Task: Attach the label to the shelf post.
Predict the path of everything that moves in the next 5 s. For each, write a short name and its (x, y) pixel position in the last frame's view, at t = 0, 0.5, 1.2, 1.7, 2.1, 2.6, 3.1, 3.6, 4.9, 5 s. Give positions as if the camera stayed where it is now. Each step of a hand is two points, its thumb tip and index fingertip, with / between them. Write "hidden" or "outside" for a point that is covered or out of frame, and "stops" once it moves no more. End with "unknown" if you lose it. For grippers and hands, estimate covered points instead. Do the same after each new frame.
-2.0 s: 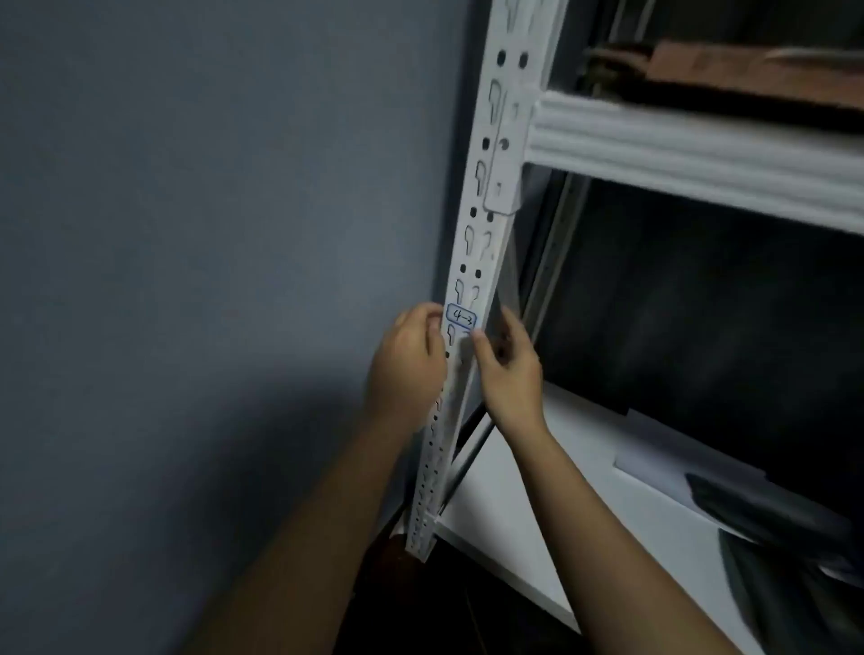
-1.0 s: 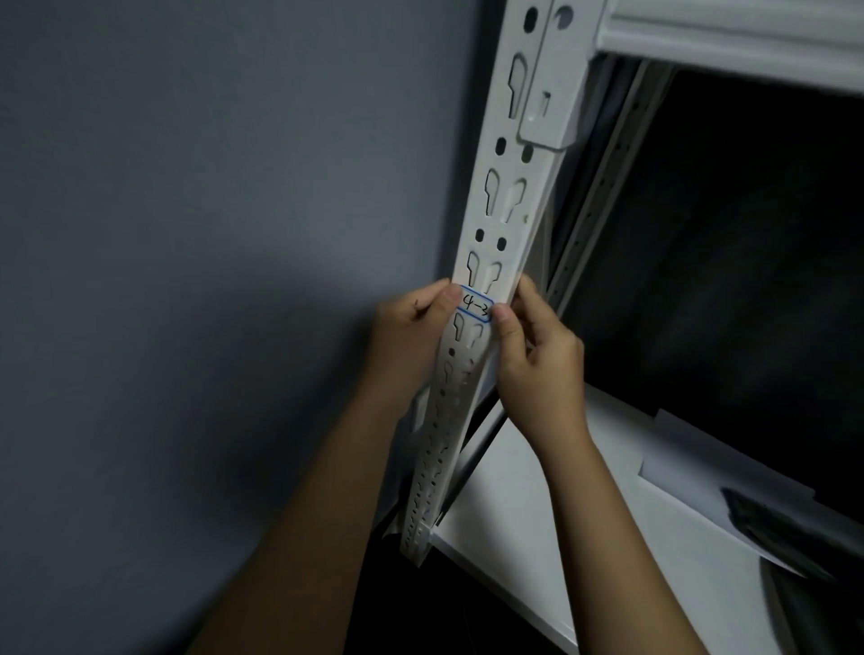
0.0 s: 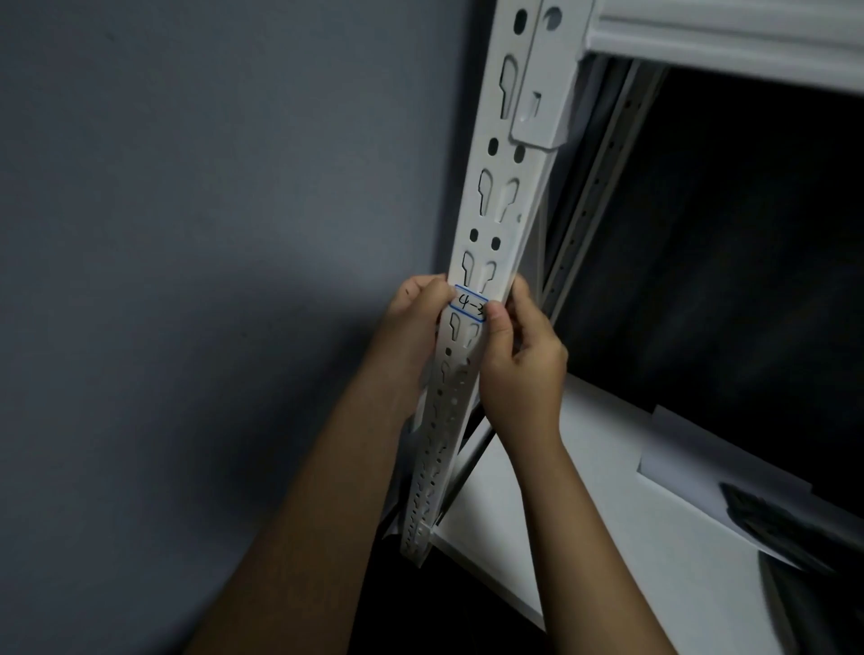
left hand: (454, 287)/(465, 282) (451, 292)/(464, 282) (448, 295)/(457, 283) (450, 289)/(459, 283) (450, 294)/(461, 279) (439, 292)/(442, 281) (446, 294)/(439, 303) (441, 290)/(436, 302) (443, 299)/(434, 283) (448, 300)/(437, 285)

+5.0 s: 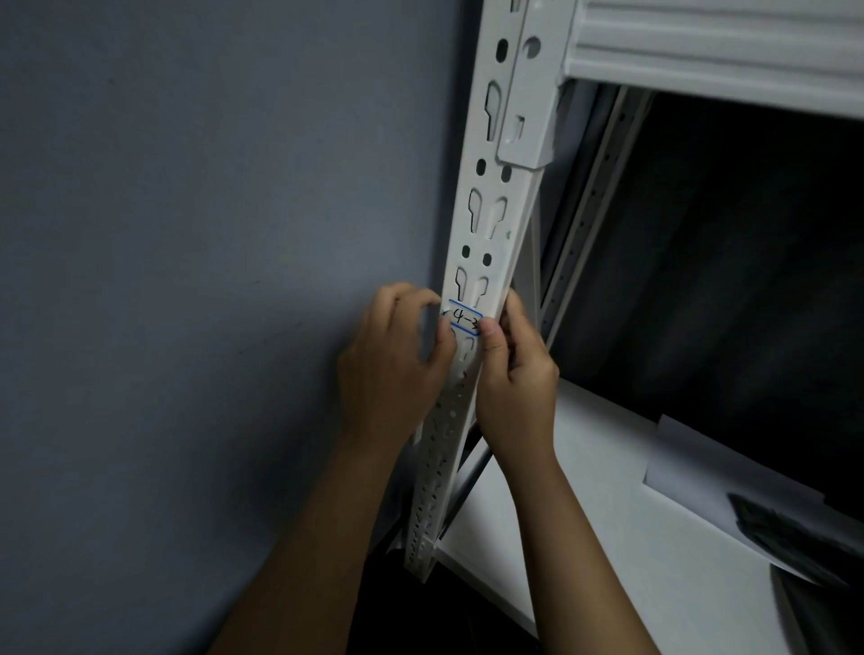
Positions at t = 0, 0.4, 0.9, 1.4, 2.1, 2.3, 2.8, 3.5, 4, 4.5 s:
left hand: (442, 315)/(432, 300) (436, 316)/(432, 314) (443, 324)/(433, 321) (422, 312)/(426, 316) (439, 346)/(451, 346) (445, 347)/(456, 343) (442, 348)/(452, 343) (429, 313)/(436, 301) (439, 318)/(445, 314) (440, 318)/(446, 316)
right hand: (488, 317)/(498, 283) (487, 318)/(500, 283) (488, 320)/(498, 283) (485, 320)/(502, 280) (452, 352)/(456, 348) (461, 350)/(459, 343) (459, 352)/(458, 348) (502, 336)/(511, 317) (493, 333)/(496, 318) (494, 333)/(498, 319)

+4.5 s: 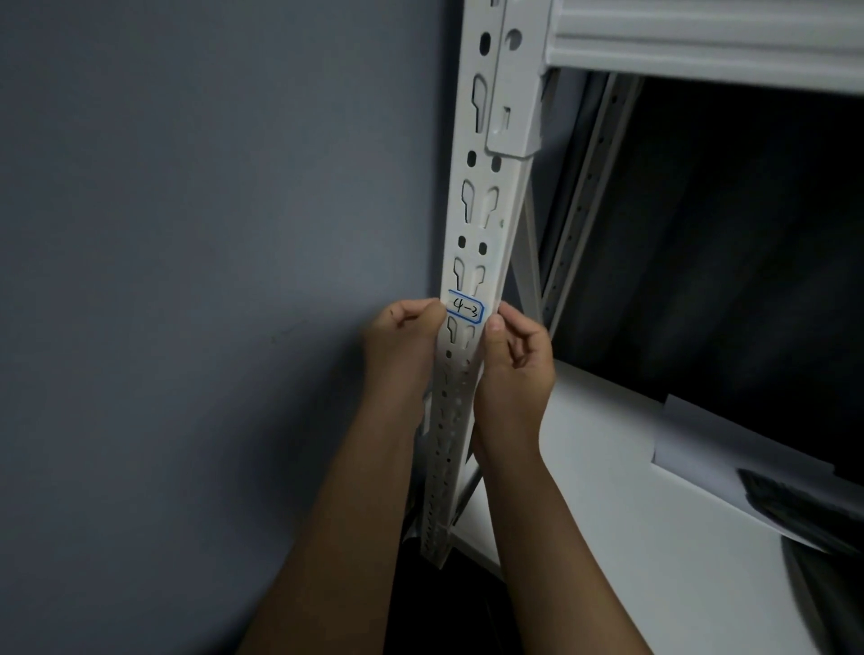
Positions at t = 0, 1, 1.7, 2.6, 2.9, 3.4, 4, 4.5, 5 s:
left hand: (440, 308)/(446, 306) (439, 312)/(435, 316) (441, 315)/(437, 316) (442, 314)/(432, 317) (441, 316)/(435, 319) (447, 321)/(438, 326) (459, 329)/(460, 334) (462, 330)/(472, 333) (454, 323)/(463, 328)
right hand: (494, 319)/(497, 306) (492, 318)/(498, 307) (493, 321)/(498, 307) (494, 319)/(497, 305) (493, 320)/(497, 306) (493, 319)/(499, 306) (513, 322)/(506, 320) (485, 330)/(471, 322) (476, 334)/(469, 327)

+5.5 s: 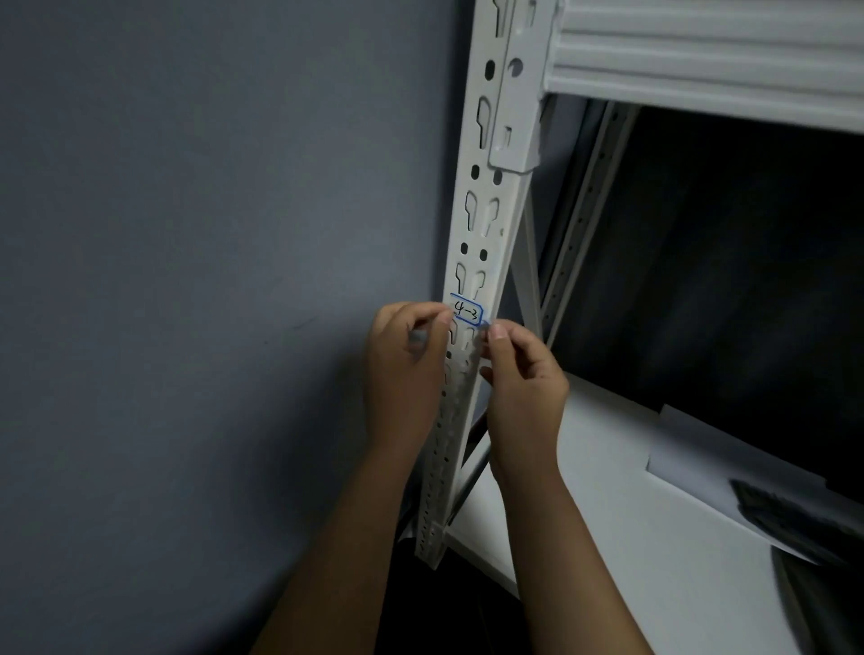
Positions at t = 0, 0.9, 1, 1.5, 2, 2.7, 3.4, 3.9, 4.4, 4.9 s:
left hand: (441, 312)/(454, 312) (469, 320)/(476, 316) (472, 320)/(477, 317) (465, 324)/(476, 322) (462, 325)/(472, 327) (438, 299)/(440, 293) (443, 299)/(441, 299) (444, 302)/(444, 301) (436, 295)/(440, 299) (442, 296)/(437, 297)
right hand: (497, 329)/(485, 322) (485, 329)/(479, 320) (488, 329)/(482, 321) (485, 331)/(486, 316) (490, 330)/(484, 323) (482, 320)/(498, 306) stops

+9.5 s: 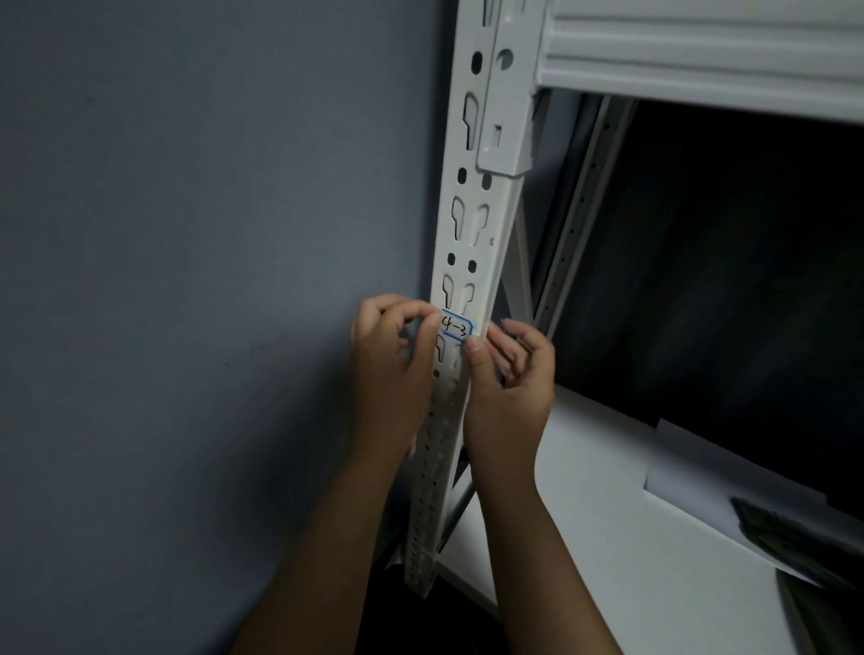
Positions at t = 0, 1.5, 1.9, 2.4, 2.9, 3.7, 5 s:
left hand: (429, 310)/(435, 314) (432, 323)/(431, 320) (430, 319)/(428, 310) (429, 324)/(427, 321) (419, 320)/(420, 320) (425, 329)/(419, 333) (436, 351)/(438, 358)
right hand: (469, 337)/(501, 320) (470, 340)/(502, 319) (469, 340)/(501, 321) (472, 340)/(503, 320) (469, 340)/(502, 319) (471, 338)/(504, 318) (487, 355)/(481, 340)

